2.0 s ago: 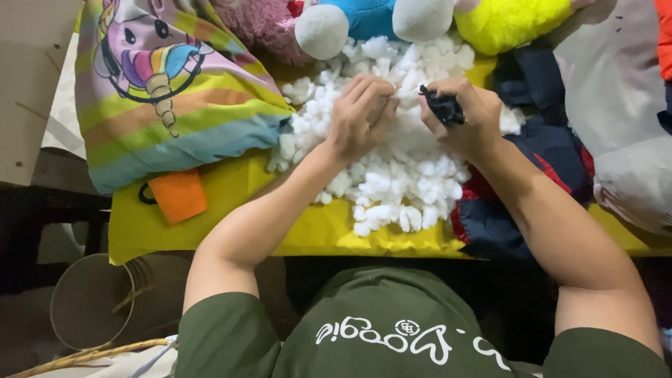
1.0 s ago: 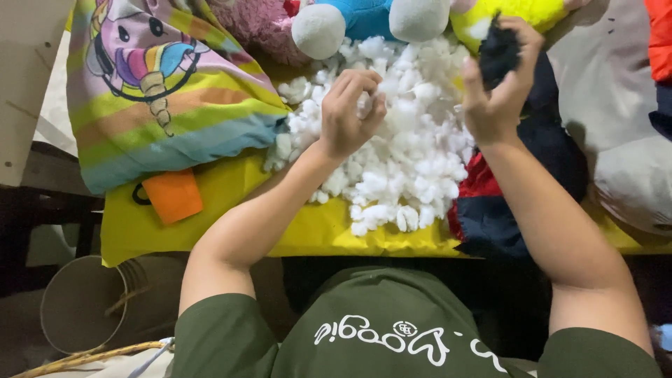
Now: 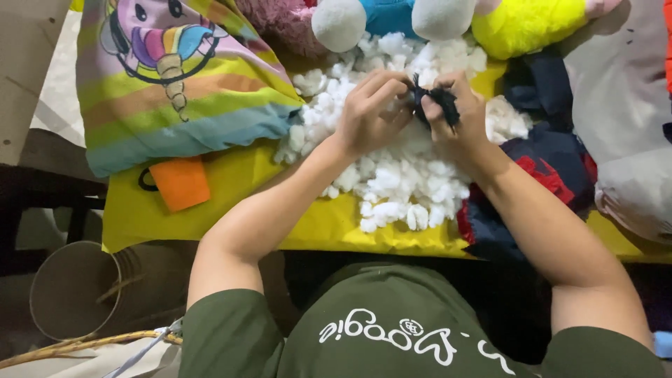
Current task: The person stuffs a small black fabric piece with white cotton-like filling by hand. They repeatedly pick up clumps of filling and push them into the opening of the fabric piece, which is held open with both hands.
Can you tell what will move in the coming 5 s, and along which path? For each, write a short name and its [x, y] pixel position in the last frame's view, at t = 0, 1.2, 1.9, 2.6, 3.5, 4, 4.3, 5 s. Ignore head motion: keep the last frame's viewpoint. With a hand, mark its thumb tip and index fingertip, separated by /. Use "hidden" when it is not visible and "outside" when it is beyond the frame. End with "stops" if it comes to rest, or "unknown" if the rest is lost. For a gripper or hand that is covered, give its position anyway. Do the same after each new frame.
small black fabric piece: [435, 103] [460, 81] [442, 80] [435, 78] [393, 82] [400, 92] [401, 98] [414, 88]
small clump of white filling: hidden [423, 41] [397, 66] [389, 69] [413, 104] [446, 85] [429, 92] [438, 89]
left hand: [407, 97]/[402, 98] [423, 42]/[417, 49] [399, 71]/[391, 74] [386, 74]/[380, 80] [400, 86]/[394, 64] [393, 96]/[401, 76] [403, 103]/[412, 80] [417, 99]/[417, 81]
right hand: [428, 97]/[436, 93] [445, 78]/[451, 66] [418, 91]/[431, 60] [428, 81]/[448, 79] [420, 106]/[422, 100] [453, 88]/[440, 78] [417, 93]/[420, 85] [425, 92]/[430, 88]

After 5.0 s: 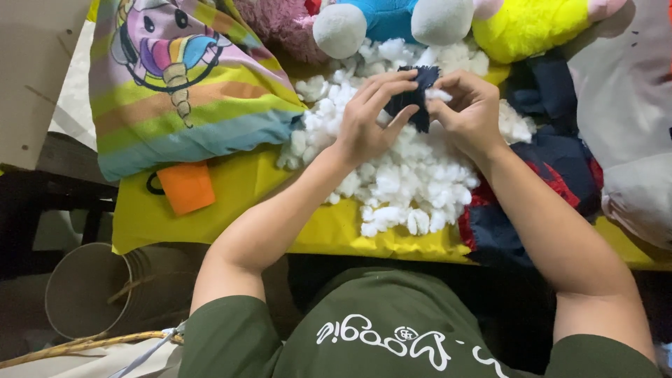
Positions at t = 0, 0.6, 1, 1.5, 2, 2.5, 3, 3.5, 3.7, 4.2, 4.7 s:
small clump of white filling: [438, 94] [433, 96] [433, 84] [415, 103] [413, 97] [415, 99] [422, 102] hidden hidden hidden hidden
left hand: [416, 105]/[416, 88] [410, 101]/[412, 99] [401, 92]/[401, 91] [400, 96]/[402, 94] [401, 97]/[403, 95] [402, 98]/[404, 98] [407, 102]/[409, 100] [411, 103]/[411, 100] [411, 104]/[411, 103] [405, 96]/[404, 95] [400, 92]/[405, 86]
right hand: [425, 97]/[431, 94] [422, 99]/[424, 94] [434, 86]/[433, 84] [416, 106]/[415, 104] [416, 108]/[419, 100] [414, 105]/[418, 103] [423, 105]/[427, 102] [424, 106]/[432, 117] [427, 108]/[435, 113] [421, 103]/[417, 102] [419, 113]/[410, 98]

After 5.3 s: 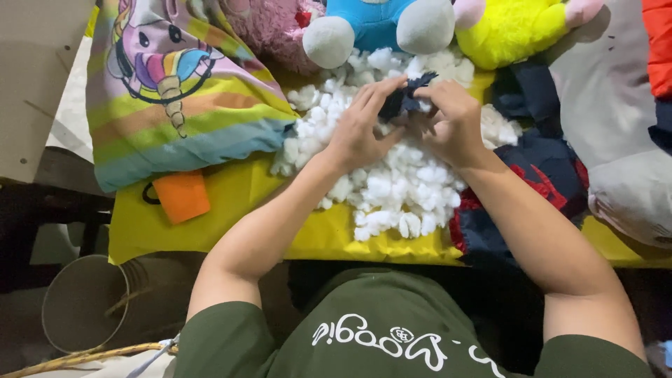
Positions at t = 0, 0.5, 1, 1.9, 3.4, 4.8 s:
small black fabric piece: [407, 97] [402, 110] [417, 89] [412, 87] [413, 70] [385, 116]
small clump of white filling: [424, 105] [440, 100] [459, 94] [455, 93] [453, 52] [409, 108]
left hand: [401, 124]/[404, 77] [397, 115]/[411, 91] [380, 95]/[387, 87] [378, 90]/[357, 69] [429, 102]/[399, 57] [402, 118]/[398, 104]
right hand: [412, 102]/[409, 97] [404, 100]/[408, 102] [445, 81]/[443, 83] [442, 87]/[444, 83] [433, 54]/[440, 49] [415, 109]/[413, 108]

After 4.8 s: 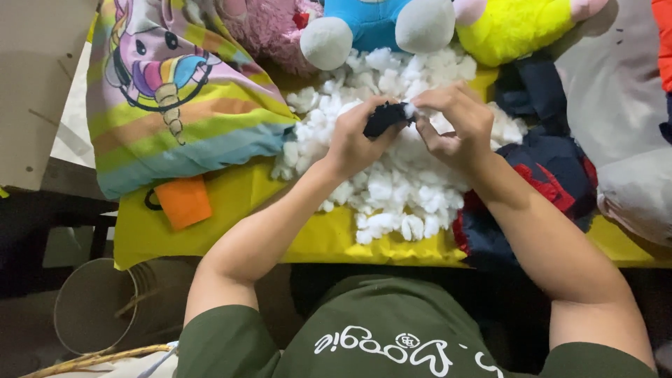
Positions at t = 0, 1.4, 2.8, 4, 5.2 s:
small black fabric piece: [385, 118] [386, 121] [393, 119] [388, 109] [416, 98]
small clump of white filling: [410, 109] [417, 108] [431, 107] [460, 85] [444, 78]
left hand: [403, 119]/[398, 105] [401, 125]/[404, 106] [407, 127]/[405, 109] [397, 111]/[391, 106] [425, 96]/[418, 96]
right hand: [415, 110]/[414, 109] [409, 110]/[408, 106] [416, 104]/[421, 101] [444, 83]/[448, 78] [442, 77]/[451, 71]

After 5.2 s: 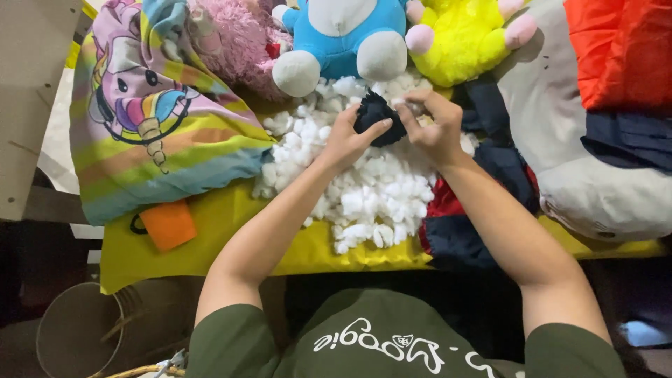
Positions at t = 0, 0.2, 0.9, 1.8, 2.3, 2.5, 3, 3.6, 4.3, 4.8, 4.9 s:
small black fabric piece: [378, 120] [378, 120] [371, 122] [374, 128] [373, 128] [375, 127] [374, 127] [364, 129] stops
small clump of white filling: [399, 103] [400, 104] [387, 107] [388, 118] [386, 118] [386, 119] hidden hidden [380, 121] stops
left hand: [385, 118]/[380, 117] [384, 122]/[378, 120] [383, 123]/[376, 122] [382, 125]/[376, 125] [385, 122]/[377, 125] [385, 124]/[376, 127] [386, 123]/[381, 119] [370, 123]/[369, 122] [369, 125]/[368, 121] [375, 130]/[371, 128] [375, 129]/[371, 129]
right hand: [397, 102]/[405, 97] [401, 106]/[404, 98] [389, 111]/[389, 108] [395, 115]/[388, 117] [394, 117]/[386, 121] [400, 115]/[386, 118] [399, 124]/[385, 124] [391, 127]/[373, 117] [387, 121]/[380, 117] stops

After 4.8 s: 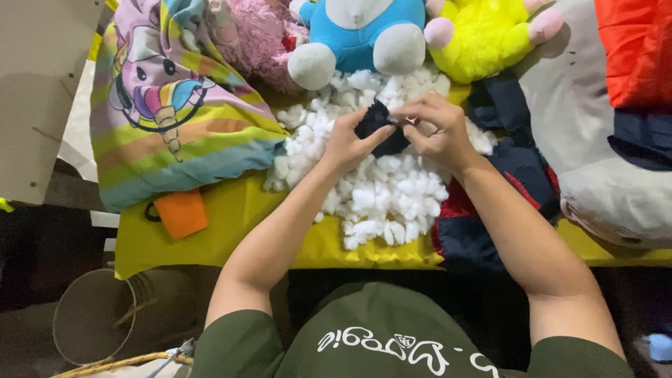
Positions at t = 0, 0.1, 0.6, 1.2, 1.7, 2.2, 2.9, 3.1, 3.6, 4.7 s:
small black fabric piece: [381, 128] [381, 127] [378, 131] [380, 129] [385, 127] [385, 124] [382, 113] stops
left hand: [389, 126]/[385, 124] [389, 125]/[385, 125] [387, 124]/[385, 119] [390, 123]/[385, 112] [388, 127]/[391, 113] [389, 123]/[393, 109] [389, 118]/[382, 93] [380, 118]/[382, 97] [375, 116]/[382, 99] [380, 119]/[379, 101]

